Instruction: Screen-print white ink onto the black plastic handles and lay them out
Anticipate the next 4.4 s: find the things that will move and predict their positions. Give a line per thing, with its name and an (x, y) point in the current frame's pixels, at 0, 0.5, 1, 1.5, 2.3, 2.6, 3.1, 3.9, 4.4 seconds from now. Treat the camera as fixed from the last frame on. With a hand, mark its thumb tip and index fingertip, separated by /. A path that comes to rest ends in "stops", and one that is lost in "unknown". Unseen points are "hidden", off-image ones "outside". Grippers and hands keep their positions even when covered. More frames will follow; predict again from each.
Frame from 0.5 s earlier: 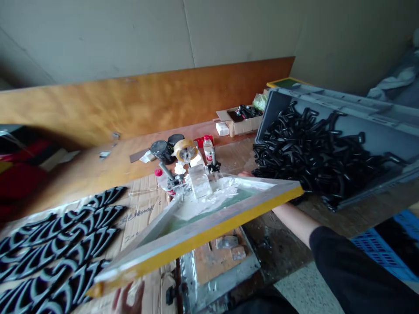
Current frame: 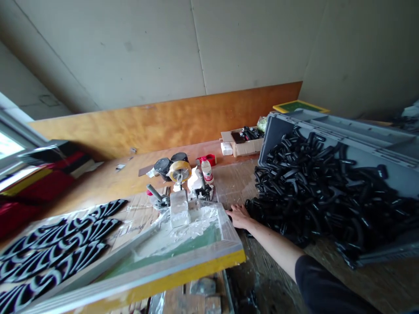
aluminium printing screen with yellow edge: (167, 247) (167, 247) (167, 247) (169, 243) (199, 279) (200, 278) (196, 285) (183, 225) (183, 225)
small ink-covered squeegee: (179, 209) (179, 209) (179, 209) (179, 209) (183, 278) (192, 300) (178, 251) (176, 207) (176, 207)
curved black plastic handle: hidden (247, 247) (183, 280) (187, 279) hidden hidden hidden (163, 310) outside
right hand: (232, 221)/(226, 215) (240, 225)/(239, 215) (183, 298)/(176, 287) outside/(174, 298) (189, 280)/(186, 284) (196, 297)/(190, 309) (176, 269)/(167, 255) (186, 297)/(189, 300) (230, 254)/(226, 243)

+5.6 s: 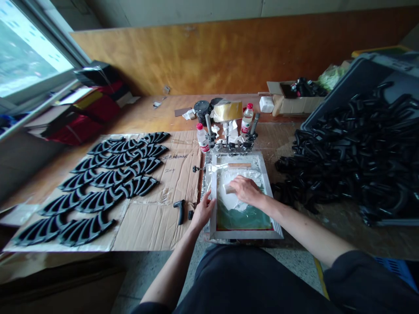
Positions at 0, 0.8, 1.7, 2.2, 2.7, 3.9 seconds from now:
aluminium printing screen with yellow edge: (241, 193) (245, 194) (249, 149) (249, 149) (250, 172) (243, 192)
small ink-covered squeegee: (232, 188) (232, 171) (232, 137) (232, 137) (232, 137) (241, 199)
curved black plastic handle: hidden hidden (205, 201) hidden hidden (176, 214)
curved black plastic handle: hidden hidden hidden (262, 184) (237, 200) hidden
left hand: (214, 199)/(211, 191) (213, 196)/(210, 188) (207, 201)/(211, 206) unknown
right hand: (235, 190)/(232, 192) (233, 174)/(228, 161) (246, 195)/(247, 200) (264, 189)/(261, 183) (249, 191)/(242, 187) (242, 199)/(240, 203)

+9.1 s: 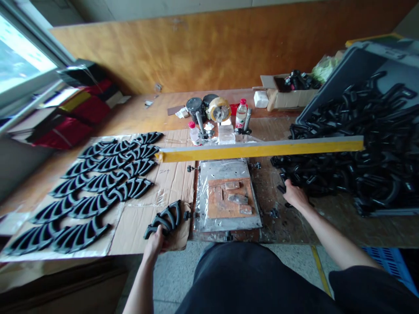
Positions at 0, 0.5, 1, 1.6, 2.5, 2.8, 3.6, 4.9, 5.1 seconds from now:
aluminium printing screen with yellow edge: (242, 147) (242, 144) (239, 191) (237, 190) (245, 169) (244, 144) (244, 144) (251, 159) (244, 190)
small ink-covered squeegee: (227, 134) (227, 134) (227, 134) (234, 203) (216, 139) stops
curved black plastic handle: (283, 188) (229, 194) hidden hidden (231, 198) (230, 191) (149, 241) stops
curved black plastic handle: hidden hidden hidden hidden hidden hidden (285, 177) (233, 191) hidden
left hand: (164, 224)/(165, 234) (180, 157)/(194, 156) (206, 201)/(203, 191) (208, 202)/(207, 198) (180, 168)/(197, 165) (214, 185)/(222, 186) (156, 231)/(167, 239) (178, 161)/(198, 162) (198, 190)/(204, 187)
right hand: (285, 193)/(286, 184) (235, 194)/(228, 192) (257, 167)/(256, 160) (239, 201)/(236, 204) (268, 148)/(265, 149) (237, 193)/(239, 194) (281, 179)/(287, 180) (243, 182)/(244, 183) (263, 159)/(263, 157)

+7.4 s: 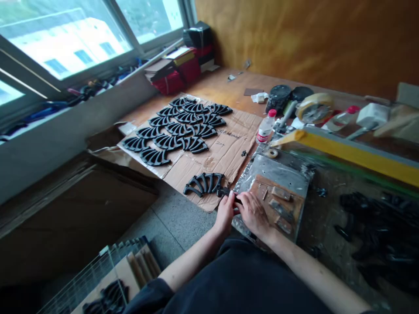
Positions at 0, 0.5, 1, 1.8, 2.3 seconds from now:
curved black plastic handle: (213, 181) (211, 179) (208, 176) (206, 176) (189, 165)
curved black plastic handle: (206, 181) (202, 181) (199, 173) (199, 170) (185, 159)
curved black plastic handle: (199, 183) (195, 184) (192, 172) (192, 167) (178, 156)
curved black plastic handle: (192, 188) (190, 189) (185, 172) (186, 167) (173, 155)
curved black plastic handle: (228, 196) (191, 199) (184, 179) (185, 172) (170, 157)
left hand: (232, 192)/(238, 197) (192, 192)/(198, 201) (189, 176)/(185, 183) (201, 183)/(200, 174) (182, 171)/(183, 162)
right hand: (238, 203)/(236, 202) (207, 189)/(210, 188) (201, 187)/(202, 183) (212, 186)/(213, 189) (211, 187)/(210, 189)

